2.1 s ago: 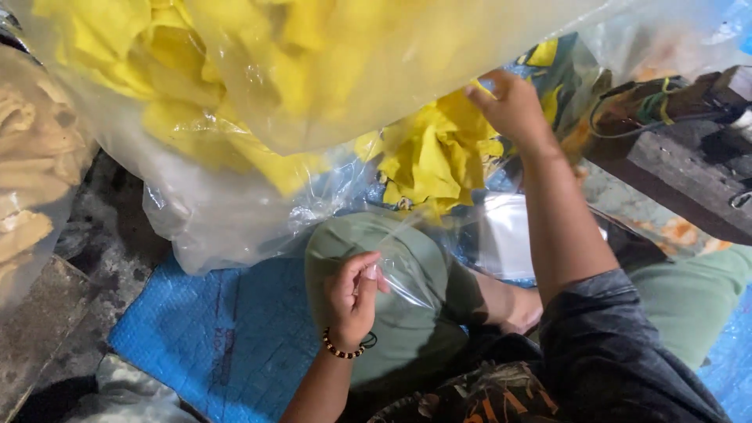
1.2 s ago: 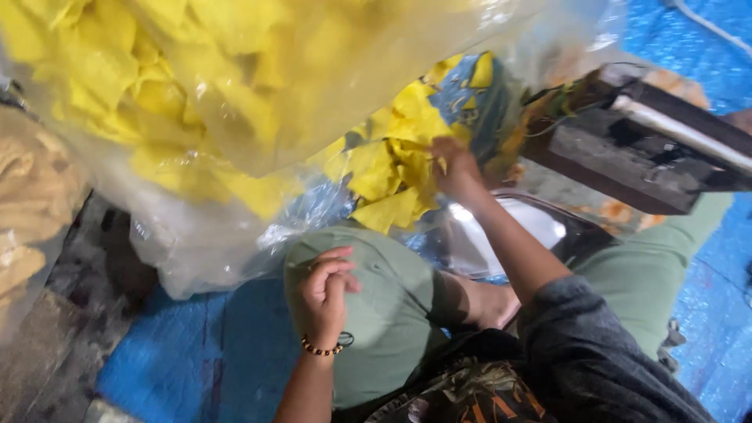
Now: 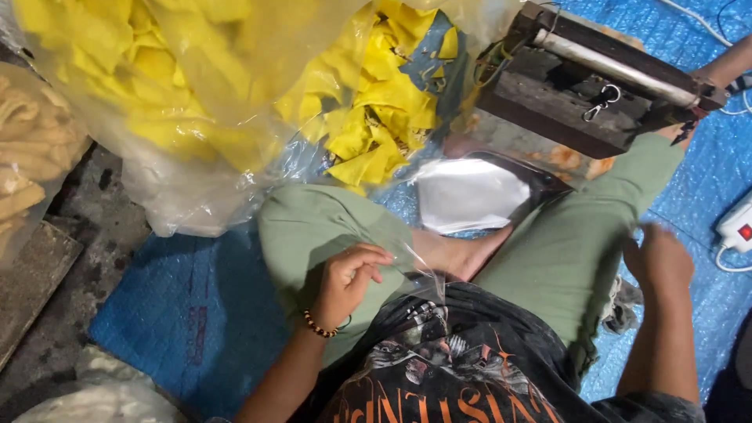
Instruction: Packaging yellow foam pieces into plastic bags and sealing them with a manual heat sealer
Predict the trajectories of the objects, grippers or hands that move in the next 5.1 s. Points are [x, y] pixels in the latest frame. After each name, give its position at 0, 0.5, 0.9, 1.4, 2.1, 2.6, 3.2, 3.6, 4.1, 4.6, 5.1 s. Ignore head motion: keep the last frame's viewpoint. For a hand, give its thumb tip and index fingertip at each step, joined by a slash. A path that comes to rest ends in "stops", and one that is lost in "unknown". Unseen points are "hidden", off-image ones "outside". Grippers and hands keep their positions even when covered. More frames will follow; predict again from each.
small clear plastic bag: [405, 264] [410, 247] [440, 225] [481, 233] [506, 253] [463, 278] [311, 213] [306, 205] [311, 203] [329, 191] [334, 187]
yellow foam piece: hidden [399, 125] [476, 149] [519, 219] [506, 256] [463, 282] [310, 220] [305, 215] [310, 211] [327, 199] [333, 201]
left hand: [371, 258]/[391, 261] [377, 257]/[394, 254] [405, 217]/[421, 205] [466, 216]/[481, 181] [480, 269]/[511, 231] [445, 288]/[452, 251] [274, 231]/[311, 197] [266, 223]/[312, 194] [272, 216]/[312, 190] [290, 212]/[325, 193] [306, 219]/[335, 195]
right hand: [613, 245]/[632, 231] [401, 164]/[396, 144] [512, 176]/[516, 156] [545, 243]/[529, 240] [549, 238]/[545, 232] [600, 275]/[603, 285] [490, 185]/[486, 176] [369, 161]/[358, 146] [410, 160]/[406, 154] [373, 149]/[371, 132] [388, 139]/[385, 123]

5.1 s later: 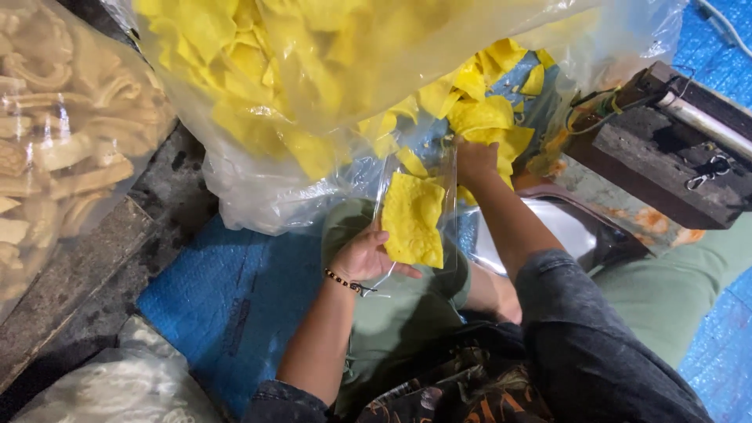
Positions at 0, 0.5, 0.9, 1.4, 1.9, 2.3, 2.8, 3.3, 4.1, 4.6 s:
small clear plastic bag: [416, 206] [512, 263] [552, 321] [570, 350] [560, 382] [576, 387] [564, 335] [636, 328] [644, 309] [639, 301]
yellow foam piece: [414, 220] [509, 270] [540, 332] [547, 366] [545, 393] [565, 397] [558, 349] [619, 338] [631, 318] [629, 308]
yellow foam piece: [482, 119] [608, 173] [612, 293] [593, 348] [582, 386] [602, 395] [576, 336] [648, 332] [648, 315] [646, 308]
left hand: [384, 233]/[413, 213] [486, 295]/[495, 236] [537, 335]/[547, 281] [562, 362]/[570, 324] [568, 340]/[573, 324] [580, 356]/[608, 344] [556, 316]/[574, 285] [651, 326]/[656, 266] [629, 265]/[645, 257] [598, 261]/[612, 254]
right hand: [461, 162]/[460, 145] [654, 177]/[675, 178] [637, 277]/[661, 253] [611, 324]/[615, 315] [618, 356]/[615, 353] [713, 362]/[727, 350] [636, 383]/[634, 384] [705, 328]/[700, 295] [731, 310]/[723, 315] [710, 336]/[718, 334]

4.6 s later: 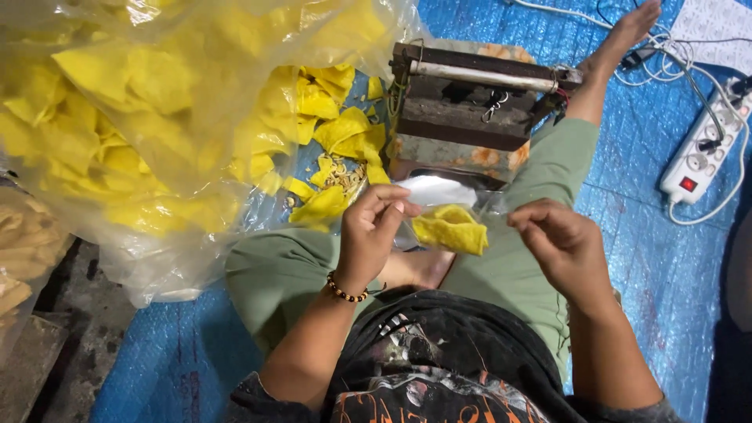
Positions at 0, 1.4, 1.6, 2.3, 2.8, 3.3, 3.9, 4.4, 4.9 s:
small clear plastic bag: [450, 223] [466, 136] [465, 139] [417, 225] [414, 250] hidden hidden hidden hidden
yellow foam piece: [447, 233] [463, 151] [462, 154] [412, 233] [411, 258] hidden hidden hidden hidden
yellow foam piece: [452, 227] [467, 139] [466, 141] [418, 224] [416, 246] hidden hidden hidden hidden
small clear plastic bag: hidden hidden hidden hidden hidden hidden [420, 211] [417, 245] [405, 236]
left hand: [400, 207]/[408, 197] [430, 84]/[431, 90] [429, 85]/[432, 91] [367, 179]/[377, 181] [382, 211]/[388, 214] [392, 221]/[397, 210] [403, 221]/[396, 202] [403, 247]/[409, 221] [374, 259]/[373, 250]
right hand: [517, 226]/[518, 222] [525, 101]/[523, 103] [526, 107]/[525, 107] [520, 208]/[505, 202] [439, 276]/[441, 236] [706, 128]/[677, 76] [468, 212]/[462, 193] [436, 242]/[426, 211] [469, 180]/[466, 181]

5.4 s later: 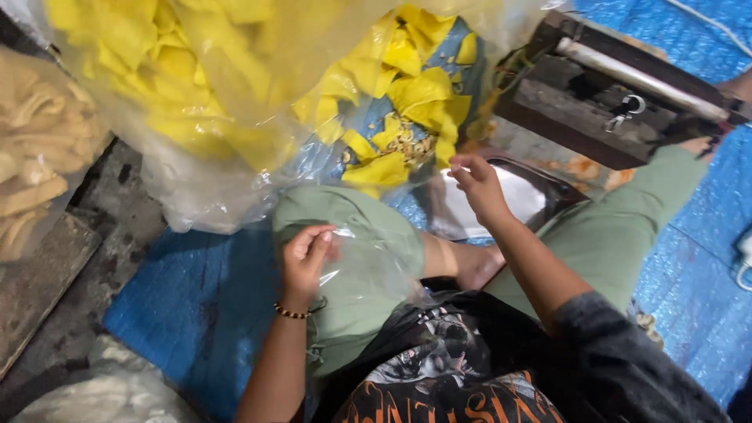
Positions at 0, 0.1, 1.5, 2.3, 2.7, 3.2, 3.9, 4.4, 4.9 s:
small clear plastic bag: [367, 261] [371, 254] [500, 248] [481, 270] [433, 316] [412, 301] [421, 273] [457, 289] [473, 286]
yellow foam piece: [423, 96] [423, 96] [501, 238] [475, 256] [426, 323] [414, 309] [421, 278] [452, 297] [456, 304]
yellow foam piece: [376, 173] [376, 173] [376, 173] [376, 173] [376, 173] [376, 173] [467, 142] [506, 227] [506, 264]
left hand: [327, 234]/[332, 225] [324, 234]/[332, 221] [461, 226]/[484, 202] [465, 264]/[479, 228] [419, 326]/[430, 285] [396, 300]/[410, 281] [394, 271]/[408, 255] [456, 278]/[465, 261] [476, 292]/[485, 258]
right hand: [453, 169]/[454, 160] [429, 161]/[428, 149] [576, 264]/[551, 246] [489, 280]/[497, 257] [458, 313]/[458, 317] [396, 160]/[395, 151] [482, 150]/[526, 86] [534, 226]/[564, 166] [552, 251]/[540, 240]

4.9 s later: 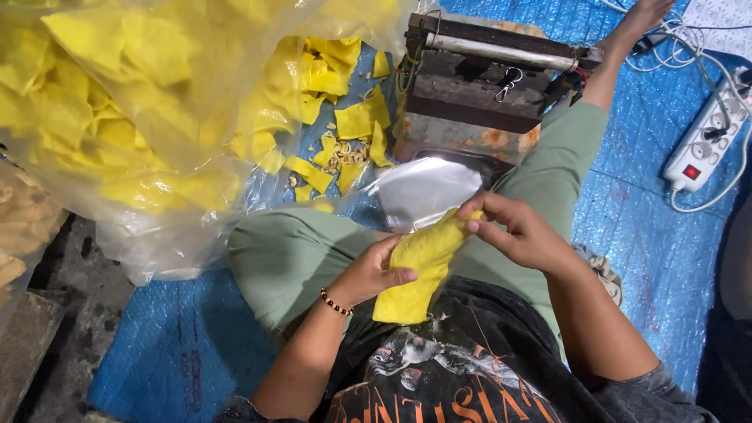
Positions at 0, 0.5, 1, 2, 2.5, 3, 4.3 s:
small clear plastic bag: [417, 273] [434, 266] [452, 273] [450, 277] [445, 282] [434, 292] [444, 251]
yellow foam piece: [407, 294] [420, 289] [440, 300] [434, 310] [430, 311] [423, 319] [435, 273]
yellow foam piece: [435, 244] [455, 237] [468, 241] [471, 246] [463, 259] [441, 278] [447, 249]
left hand: [418, 277]/[424, 244] [447, 260]/[447, 236] [462, 256]/[463, 251] [438, 278]/[453, 237] [445, 279]/[453, 245] [442, 286]/[444, 241] [420, 229]/[442, 203]
right hand: [471, 222]/[459, 215] [479, 217]/[466, 209] [484, 228]/[477, 210] [510, 235]/[486, 233] [491, 235]/[460, 226] [470, 259]/[451, 247] [498, 202]/[494, 205]

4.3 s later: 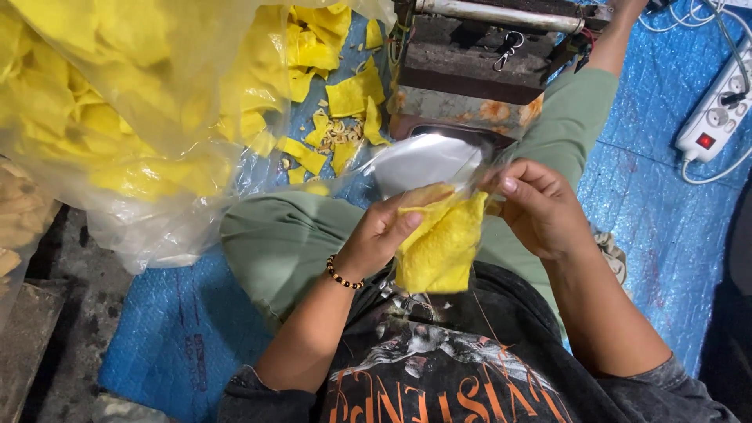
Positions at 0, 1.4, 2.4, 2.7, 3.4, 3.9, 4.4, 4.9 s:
small clear plastic bag: [444, 235] [457, 199] [474, 104] [474, 103] [442, 211] [430, 232] [423, 247] hidden
yellow foam piece: [435, 258] [453, 206] [462, 104] [463, 102] [433, 219] [414, 228] [398, 242] hidden
yellow foam piece: [448, 233] [459, 197] [481, 118] [481, 118] [451, 215] [445, 237] [435, 250] hidden
crumpled grey rag: [610, 255] [610, 255] [610, 255] [610, 255] [610, 255] [610, 255] [610, 255] [595, 263]
left hand: [418, 213]/[442, 185] [413, 181]/[424, 173] [441, 37]/[442, 38] [444, 37]/[445, 38] [411, 167]/[418, 169] [412, 199]/[410, 179] [369, 217]/[371, 188] [304, 231]/[277, 211]
right hand: [502, 183]/[497, 186] [506, 198]/[508, 196] [549, 55]/[544, 56] [550, 58]/[546, 56] [491, 174]/[487, 177] [453, 243]/[455, 207] [445, 246]/[440, 238] [606, 123]/[599, 102]

